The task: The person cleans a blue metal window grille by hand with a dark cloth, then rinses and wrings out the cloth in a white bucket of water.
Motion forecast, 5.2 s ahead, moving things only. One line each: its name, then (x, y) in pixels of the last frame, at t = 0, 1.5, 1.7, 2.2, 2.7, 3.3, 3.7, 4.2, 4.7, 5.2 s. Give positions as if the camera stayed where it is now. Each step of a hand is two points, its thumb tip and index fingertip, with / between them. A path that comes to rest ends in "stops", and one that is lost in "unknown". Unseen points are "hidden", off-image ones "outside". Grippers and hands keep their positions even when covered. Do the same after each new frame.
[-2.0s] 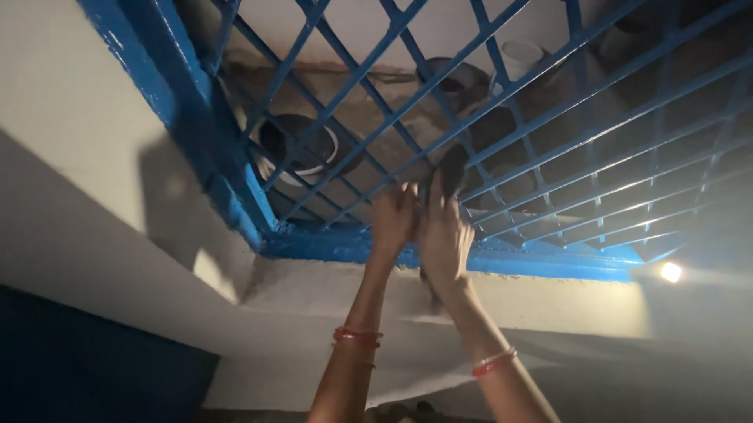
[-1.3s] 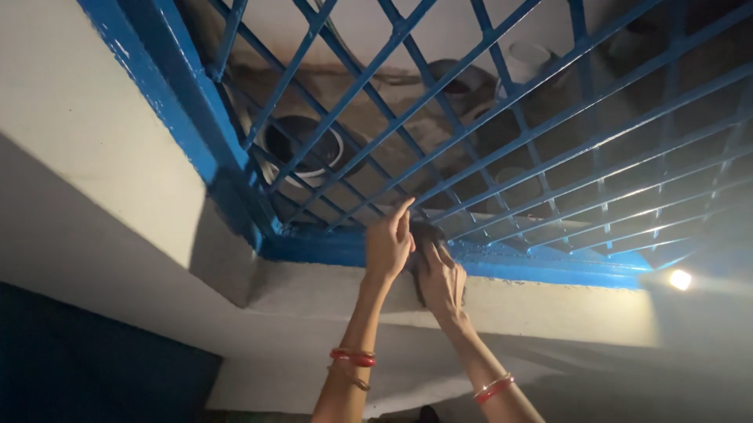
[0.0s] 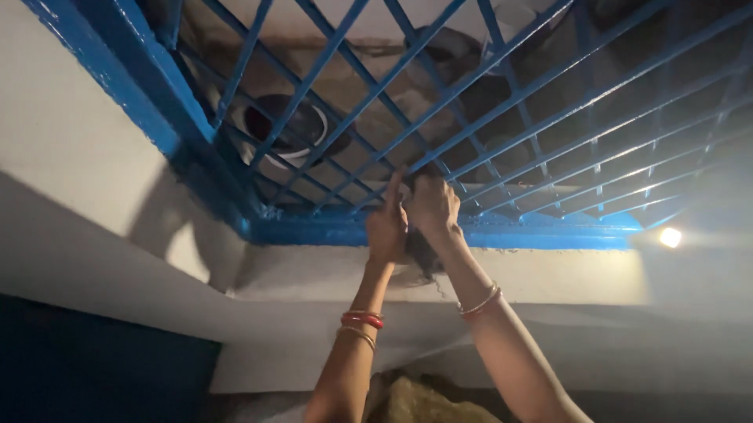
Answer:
dark cleaning cloth: (418, 223) (441, 212) (444, 203) (486, 208) (481, 226) (484, 245) (469, 237) (469, 235) (519, 230) (547, 200)
left hand: (401, 205)/(396, 171) (417, 203)/(422, 184) (418, 208)/(422, 182) (467, 204)/(470, 183) (458, 219)/(469, 193) (471, 200)/(475, 183) (471, 205)/(473, 191) (471, 195)/(478, 185) (506, 197)/(507, 176) (518, 179)/(519, 165)
right hand: (413, 197)/(417, 186) (440, 180)/(452, 170) (444, 193)/(449, 180) (480, 191)/(492, 184) (485, 200)/(495, 185) (502, 189)/(502, 185) (495, 198)/(496, 192) (499, 182)/(498, 182) (530, 185)/(544, 180) (539, 195)/(550, 179)

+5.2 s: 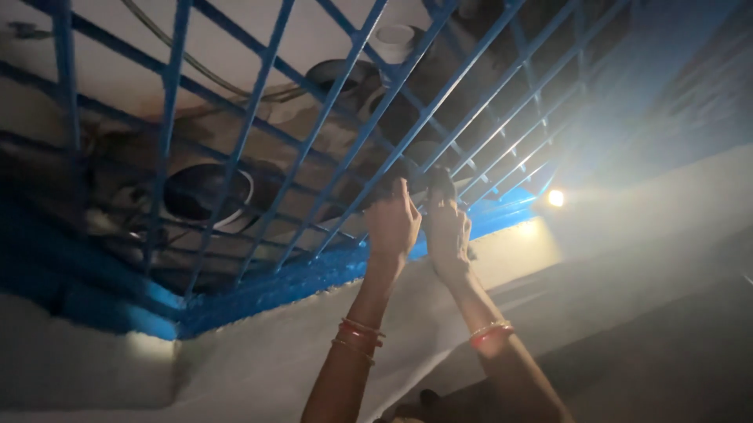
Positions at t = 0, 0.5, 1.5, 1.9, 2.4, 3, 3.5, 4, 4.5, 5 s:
dark cleaning cloth: (440, 206) (451, 240) (426, 205) (419, 204) (389, 194) (358, 170) (336, 145) (311, 173) (285, 226) (239, 195)
left hand: (408, 196)/(404, 183) (417, 181)/(413, 187) (402, 204)/(404, 186) (400, 199)/(398, 193) (368, 181)/(367, 169) (313, 166)/(319, 165) (290, 171)/(303, 171) (245, 199)/(262, 196) (203, 214)/(224, 214) (160, 233)/(184, 229)
right hand: (434, 203)/(438, 186) (441, 193)/(436, 189) (413, 186)/(422, 165) (411, 213)/(414, 197) (387, 166)/(398, 142) (347, 146)/(362, 119) (323, 149)/(325, 112) (296, 178)/(305, 135) (281, 224)/(278, 189) (228, 209)/(218, 179)

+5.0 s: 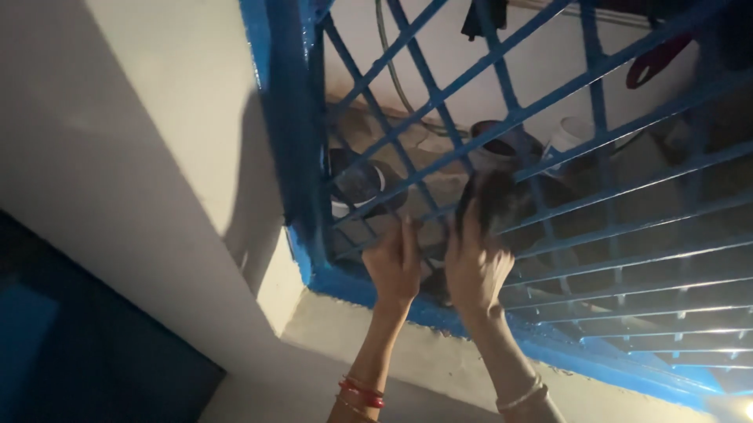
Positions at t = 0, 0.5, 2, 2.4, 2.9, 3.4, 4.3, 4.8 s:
dark cleaning cloth: (476, 223) (433, 232) (495, 116) (343, 211) (278, 49) (300, 208) (384, 212) (550, 110)
left hand: (407, 219)/(416, 223) (389, 223)/(398, 229) (370, 203)/(385, 205) (320, 249)/(345, 253) (265, 248)/(279, 219) (279, 265)/(293, 233) (415, 273)/(408, 243) (540, 142)/(546, 98)
right hand: (451, 226)/(465, 201) (422, 235)/(438, 199) (429, 116)/(478, 70) (337, 227)/(331, 209) (249, 61)/(263, 6) (314, 225)/(317, 176) (379, 244)/(371, 203) (602, 99)/(612, 42)

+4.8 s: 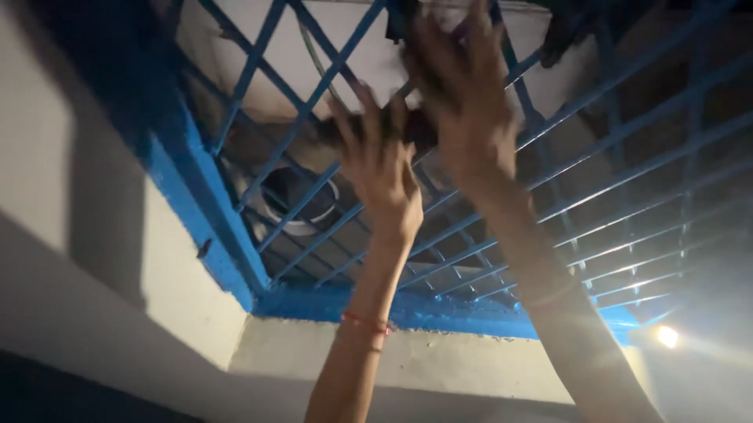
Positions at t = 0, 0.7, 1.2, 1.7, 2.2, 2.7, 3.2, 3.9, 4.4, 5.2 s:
dark cleaning cloth: (406, 106) (518, 179) (564, 166) (615, 176) (594, 236) (730, 200) (629, 242) outside (645, 255) (590, 194)
left hand: (406, 135)/(399, 96) (494, 222)/(509, 196) (538, 202)/(571, 191) (555, 248)/(583, 232) (564, 272)/(581, 260) (674, 234)/(701, 219) (588, 273)/(615, 255) outside (733, 220)/outside (555, 231)/(574, 201)
right hand: (446, 90)/(435, 42) (540, 213)/(554, 176) (555, 213)/(581, 190) (588, 216)/(614, 186) (659, 206)/(689, 178) outside (668, 241)/(700, 213) outside (662, 274)/(687, 247) (568, 224)/(591, 197)

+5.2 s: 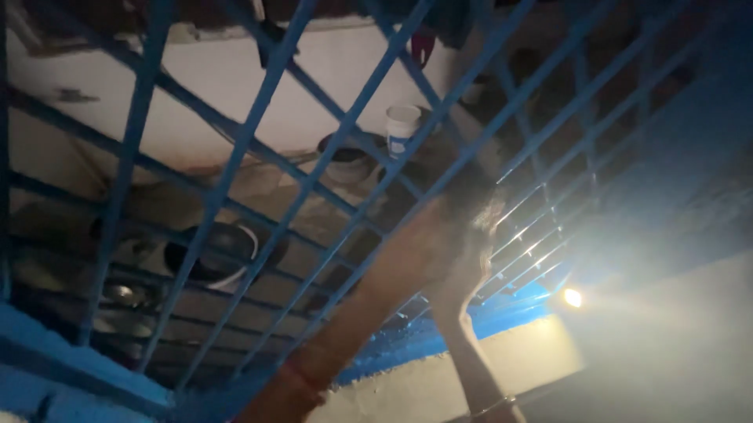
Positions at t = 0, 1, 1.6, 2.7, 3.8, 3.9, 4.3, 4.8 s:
dark cleaning cloth: (466, 200) outside outside hidden hidden outside hidden outside
left hand: (447, 244)/(455, 210) (364, 41)/outside unknown
right hand: (456, 234)/(467, 204) (399, 45)/outside unknown

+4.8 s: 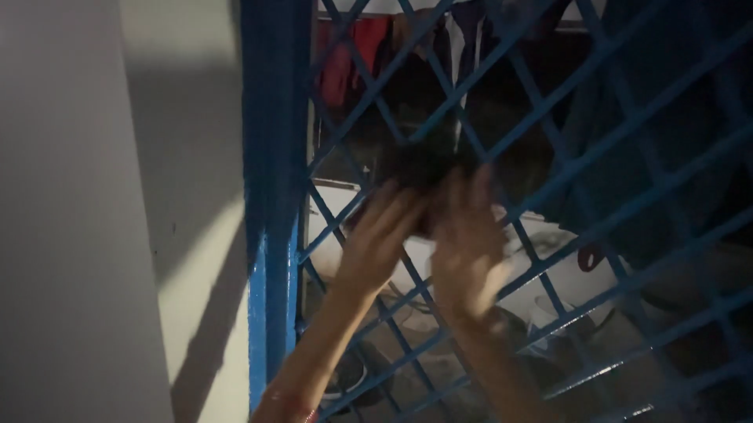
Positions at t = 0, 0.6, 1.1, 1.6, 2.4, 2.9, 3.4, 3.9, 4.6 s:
dark cleaning cloth: (421, 182) (694, 62) (418, 261) outside outside outside outside (683, 321) outside
left hand: (407, 221)/(419, 198) (607, 121)/(672, 74) (408, 285)/(411, 268) outside outside outside outside (664, 367)/(696, 340) outside
right hand: (442, 213)/(457, 182) (687, 105)/(687, 75) (439, 273)/(438, 258) outside outside outside outside (707, 364)/(715, 336) outside

